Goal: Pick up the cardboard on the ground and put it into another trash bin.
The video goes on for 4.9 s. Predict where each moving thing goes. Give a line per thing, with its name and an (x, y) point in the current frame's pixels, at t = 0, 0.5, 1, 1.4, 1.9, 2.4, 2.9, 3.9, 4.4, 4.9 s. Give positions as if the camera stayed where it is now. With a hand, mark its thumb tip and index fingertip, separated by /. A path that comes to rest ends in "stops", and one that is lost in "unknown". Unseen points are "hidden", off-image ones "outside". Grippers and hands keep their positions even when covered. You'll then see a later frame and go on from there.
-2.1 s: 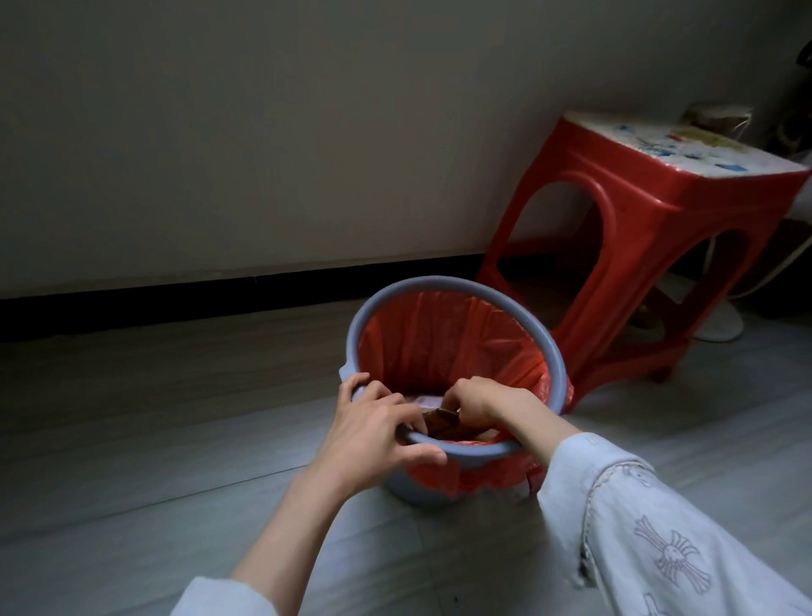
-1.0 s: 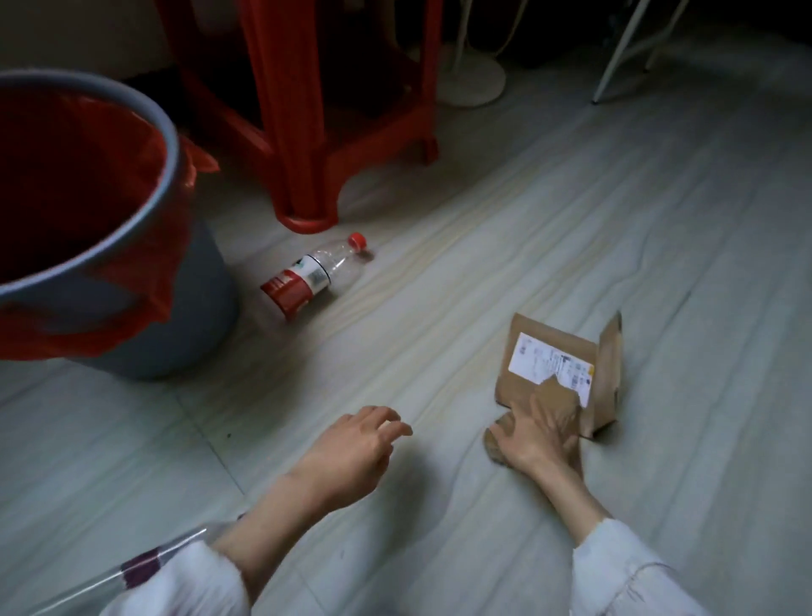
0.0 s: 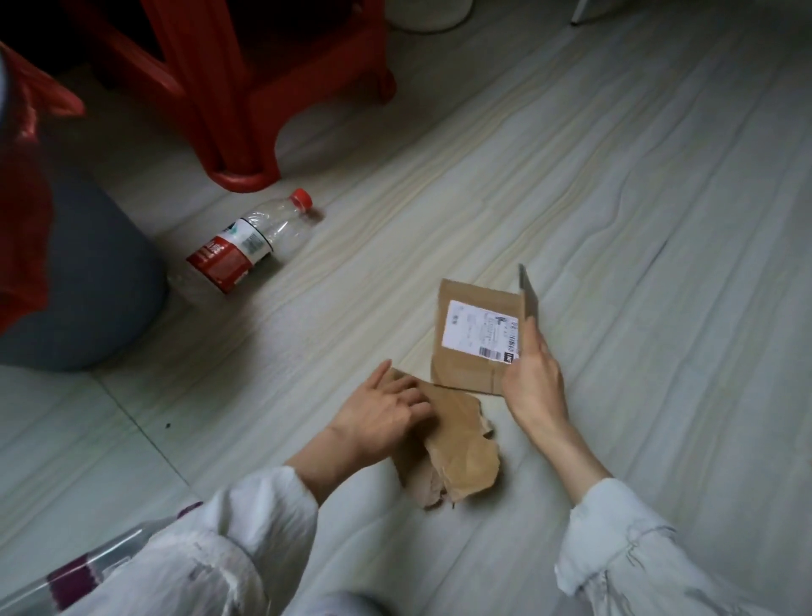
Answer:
gray trash bin with red liner: (61, 229) (61, 229) (61, 229) (61, 229) (61, 229) (61, 229) (61, 229) outside outside outside
folded cardboard with white label: (482, 334) (374, 350) (369, 349) (301, 180) outside outside outside (30, 255) stops
torn brown cardboard piece: (447, 442) (293, 506) (248, 496) outside hidden hidden hidden outside outside outside
left hand: (417, 413)/(430, 411) (313, 481)/(290, 420) (263, 443)/(268, 410) (50, 220)/(71, 173) unknown
right hand: (519, 358)/(535, 310) (385, 362)/(396, 329) (385, 364)/(418, 337) (301, 166)/(309, 136) outside outside outside outside outside outside

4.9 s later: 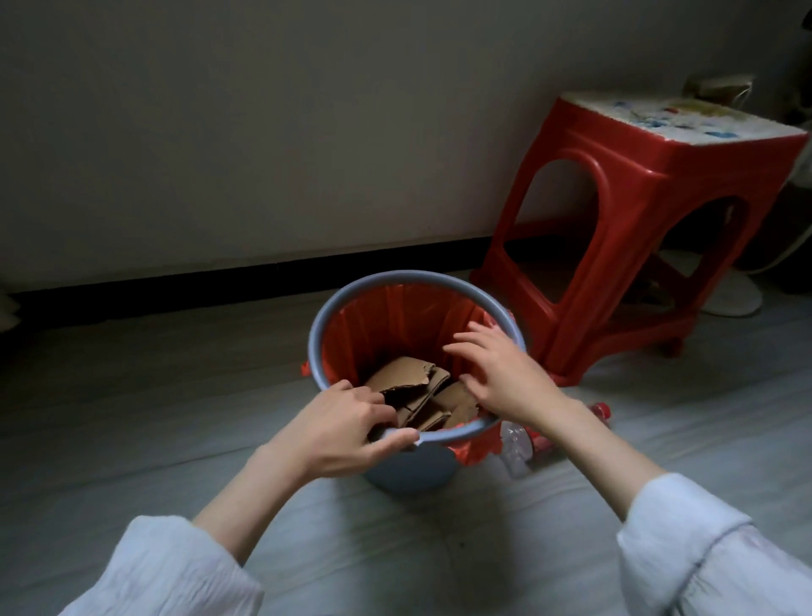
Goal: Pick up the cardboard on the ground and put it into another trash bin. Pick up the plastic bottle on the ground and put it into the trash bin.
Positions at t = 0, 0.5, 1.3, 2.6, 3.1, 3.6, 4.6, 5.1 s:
plastic bottle with red cap and label: (546, 438) (546, 438) (546, 438) (539, 477) (603, 461) (622, 345) (442, 345) (425, 364)
clear bottle with purple cap and label: outside outside outside outside outside (510, 392) (375, 365) (377, 393)
left hand: (424, 439)/(397, 431) (409, 430)/(370, 436) (398, 425)/(379, 430) outside/(479, 612) (517, 570)/(523, 530) (484, 334)/(471, 331) (378, 352)/(355, 334) (376, 382)/(349, 372)
right hand: (463, 370)/(443, 339) (416, 395)/(383, 394) (445, 377)/(415, 365) (527, 500)/(546, 448) (584, 460)/(609, 465) (629, 346)/(638, 354) (454, 369)/(467, 327) (438, 361)/(416, 342)

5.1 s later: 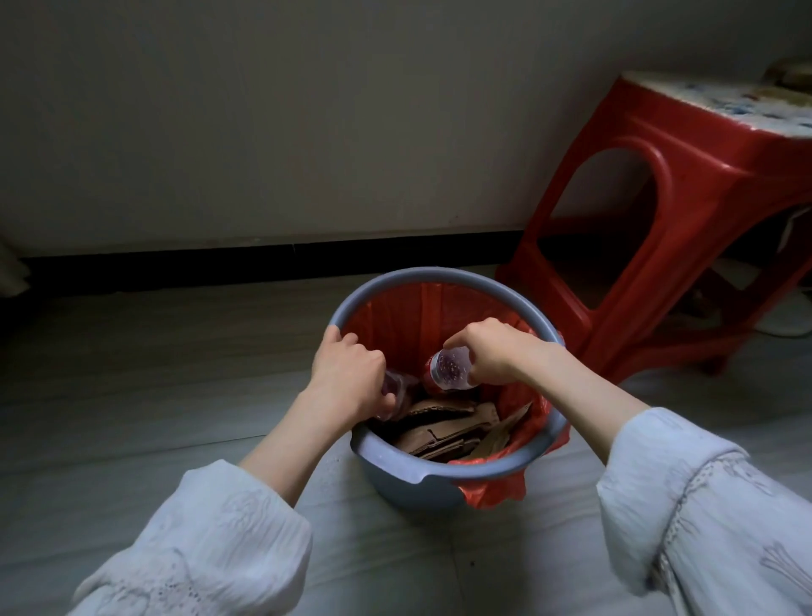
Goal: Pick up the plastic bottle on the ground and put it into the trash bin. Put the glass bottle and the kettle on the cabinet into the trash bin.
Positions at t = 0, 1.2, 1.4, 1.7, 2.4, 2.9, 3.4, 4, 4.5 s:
gray trash bin with red liner: (441, 385) (441, 385) (441, 385) (441, 385) (360, 349) (302, 328) (307, 262) (309, 229) (309, 229)
plastic bottle with red cap and label: (450, 370) (440, 380) (431, 384) (305, 251) stops
clear bottle with purple cap and label: (393, 394) (397, 406) (397, 405) (323, 334) (323, 334) (323, 334) (323, 334) (323, 334) hidden
left hand: (395, 385)/(365, 371) (417, 393)/(410, 366) (415, 399)/(403, 364) (390, 374)/(398, 351) (359, 415)/(367, 383) (246, 378)/(258, 360) (269, 264)/(281, 252) (207, 219)/(214, 189) unknown
right hand: (465, 367)/(442, 344) (453, 391)/(453, 363) (444, 399)/(440, 358) (447, 423)/(444, 396) (431, 380)/(415, 351) (343, 372)/(339, 336) (342, 269)/(348, 259) (306, 212)/(311, 190) unknown

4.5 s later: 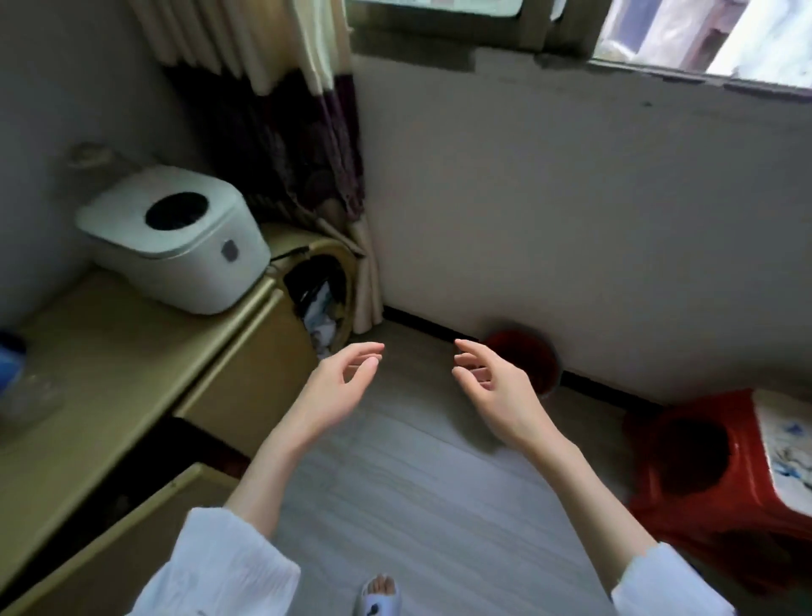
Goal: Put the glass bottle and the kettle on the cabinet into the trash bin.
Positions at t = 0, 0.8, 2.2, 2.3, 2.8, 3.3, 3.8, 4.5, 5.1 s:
dark green glass bottle: hidden outside outside outside (41, 73) (482, 262) (505, 284) (495, 337) (494, 355)
green glass bottle with white lettering: hidden outside outside outside (114, 27) (591, 254) (578, 285) (534, 331) (524, 359)
left hand: (378, 360)/(392, 348) outside outside outside outside (496, 213)/(490, 199) (508, 268)/(494, 265) (497, 330)/(489, 330) (503, 353)/(495, 351)
right hand: (456, 368)/(453, 340) outside outside outside outside (604, 206)/(626, 214) (593, 286)/(609, 292) (547, 335)/(555, 339) (544, 377)/(550, 380)

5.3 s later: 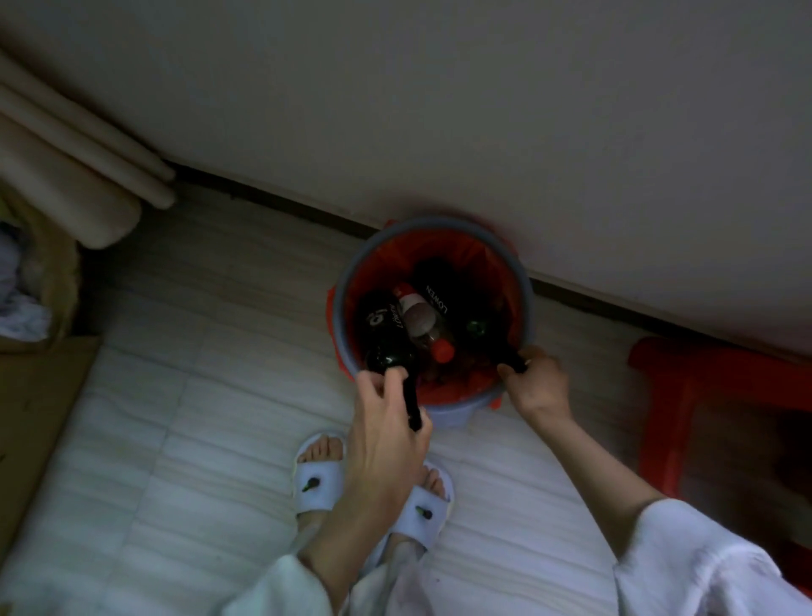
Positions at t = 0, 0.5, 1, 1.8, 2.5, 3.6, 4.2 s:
dark green glass bottle: (387, 343) (402, 344) (405, 357) stops
green glass bottle with white lettering: (462, 312) (466, 321) (435, 380) hidden hidden hidden hidden
left hand: (416, 404)/(404, 374) (476, 460)/(441, 386) (159, 563)/(168, 420) unknown
right hand: (502, 364)/(516, 358) (514, 388)/(521, 350) (420, 503)/(421, 418) unknown

